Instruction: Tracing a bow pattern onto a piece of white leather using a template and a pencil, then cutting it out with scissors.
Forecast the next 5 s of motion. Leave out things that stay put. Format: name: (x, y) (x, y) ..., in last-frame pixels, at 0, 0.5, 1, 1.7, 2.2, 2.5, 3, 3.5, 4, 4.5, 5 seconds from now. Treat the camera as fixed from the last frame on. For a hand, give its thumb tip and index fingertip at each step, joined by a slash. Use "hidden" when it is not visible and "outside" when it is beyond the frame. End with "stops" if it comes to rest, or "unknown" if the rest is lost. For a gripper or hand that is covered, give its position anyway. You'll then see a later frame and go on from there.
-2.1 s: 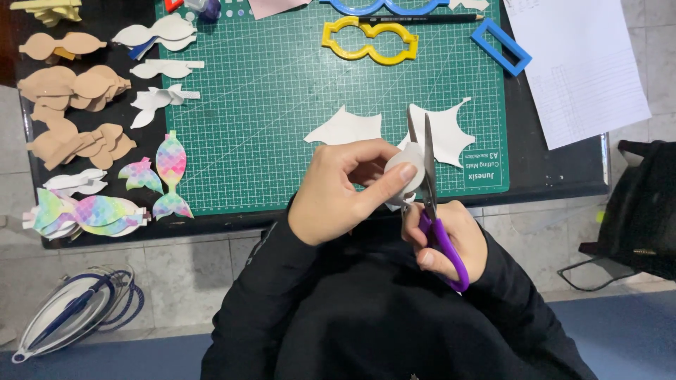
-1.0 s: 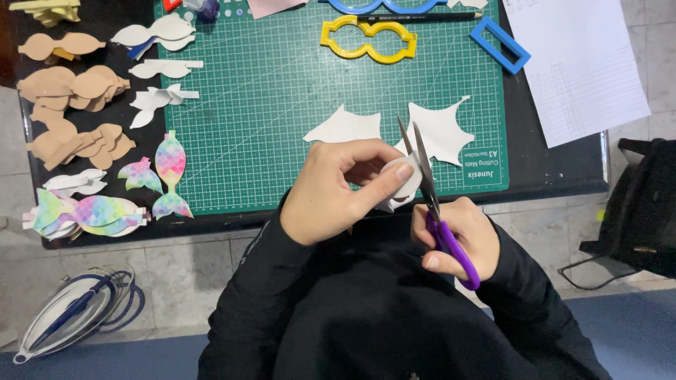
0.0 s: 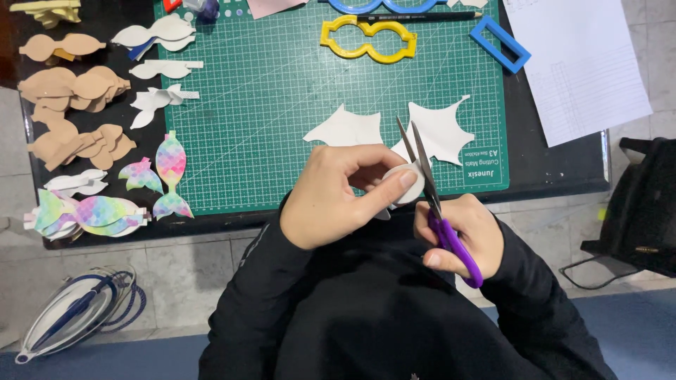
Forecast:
purple-handled scissors: (435, 207) (424, 209) (419, 202) (386, 160) (447, 173) (541, 227) (519, 218) (495, 220) (488, 177) (501, 165) (502, 119)
small white leather bow cutout: (402, 187) (409, 206) (404, 202) (300, 191) (294, 185) (263, 176) (266, 156) stops
large jagged white leather sheet: (426, 139) (426, 139) (426, 139) (426, 139) (426, 139) (426, 139) (426, 139) (407, 159) (398, 170) (403, 181) (414, 177)
thin white leather scrap: hidden hidden hidden (371, 166) (404, 155) (447, 249) (415, 241) stops
left hand: (409, 176)/(412, 178) (410, 168)/(412, 172) (405, 163)/(410, 167) (293, 164)/(296, 161) (286, 161)/(292, 155) (260, 151)/(263, 146) (348, 164)/(341, 110) (372, 177)/(375, 157) (393, 175)/(399, 154) (393, 184)/(403, 164) (401, 214)/(408, 196)
right hand: (417, 263)/(434, 246) (406, 254)/(414, 243) (392, 235)/(399, 233) (377, 177)/(390, 164) (412, 169)/(425, 169) (477, 256)/(508, 258) (466, 248)/(490, 246) (446, 242)/(465, 240) (434, 195)/(452, 196) (445, 171)/(468, 179) (446, 143)/(471, 145)

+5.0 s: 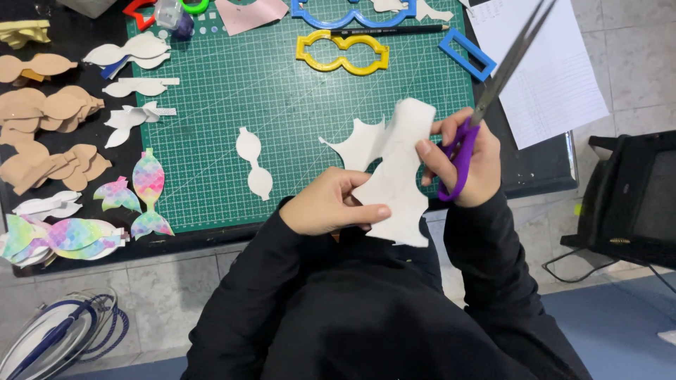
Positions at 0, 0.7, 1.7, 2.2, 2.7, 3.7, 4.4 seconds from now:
purple-handled scissors: (475, 118) (481, 182) (412, 222) (413, 221) (413, 219) (414, 222) (420, 213)
large jagged white leather sheet: (397, 174) (385, 146) (385, 144) (386, 143) (386, 143) (389, 149) (388, 140)
left hand: (387, 213)/(392, 195) (406, 185)/(391, 167) (397, 187)/(380, 144) (397, 188)/(376, 143) (401, 188)/(374, 140) (401, 178)/(388, 143) (415, 185)/(384, 153)
right hand: (425, 143)/(448, 144) (430, 212)/(447, 205) (391, 274)/(395, 248) (392, 264)/(401, 248) (390, 266)/(401, 252) (393, 263)/(401, 251) (409, 261)/(389, 249)

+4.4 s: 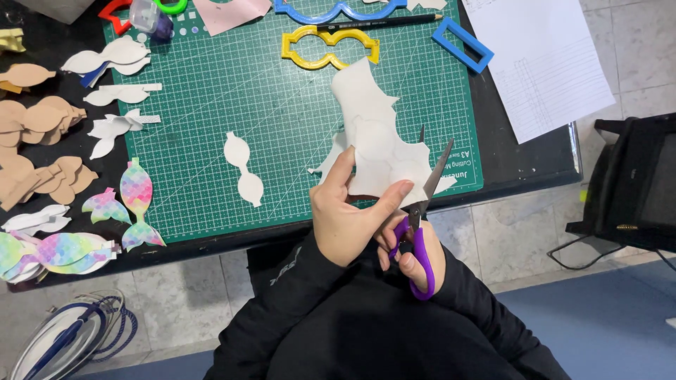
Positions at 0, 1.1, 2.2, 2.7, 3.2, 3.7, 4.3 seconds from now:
large jagged white leather sheet: (375, 140) (370, 142) (370, 143) (371, 146) (376, 149) (378, 150) (390, 152)
left hand: (407, 185)/(375, 152) (406, 185)/(374, 151) (397, 190)/(368, 148) (394, 195)/(366, 145) (399, 191)/(372, 141) (390, 195)/(366, 142) (390, 201)/(367, 140)
right hand: (404, 261)/(386, 248) (401, 259)/(389, 250) (405, 261)/(403, 255) (406, 270)/(412, 266) (409, 271)/(405, 257) (411, 274)/(421, 265) (414, 278)/(415, 259)

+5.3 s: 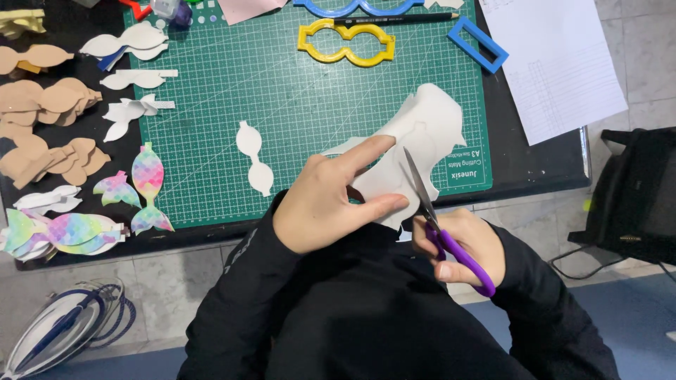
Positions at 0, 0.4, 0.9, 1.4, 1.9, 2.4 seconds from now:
large jagged white leather sheet: (412, 151) (413, 154) (415, 157) (416, 159) (417, 158) (400, 144)
left hand: (402, 202)/(394, 144) (400, 205)/(397, 141) (401, 209)/(401, 148) (402, 211)/(401, 151) (403, 204)/(401, 152) (396, 192)/(380, 173)
right hand: (433, 271)/(437, 257) (436, 274)/(447, 260) (441, 273)/(448, 255) (440, 274)/(456, 255) (438, 274)/(456, 256) (420, 273)/(421, 263)

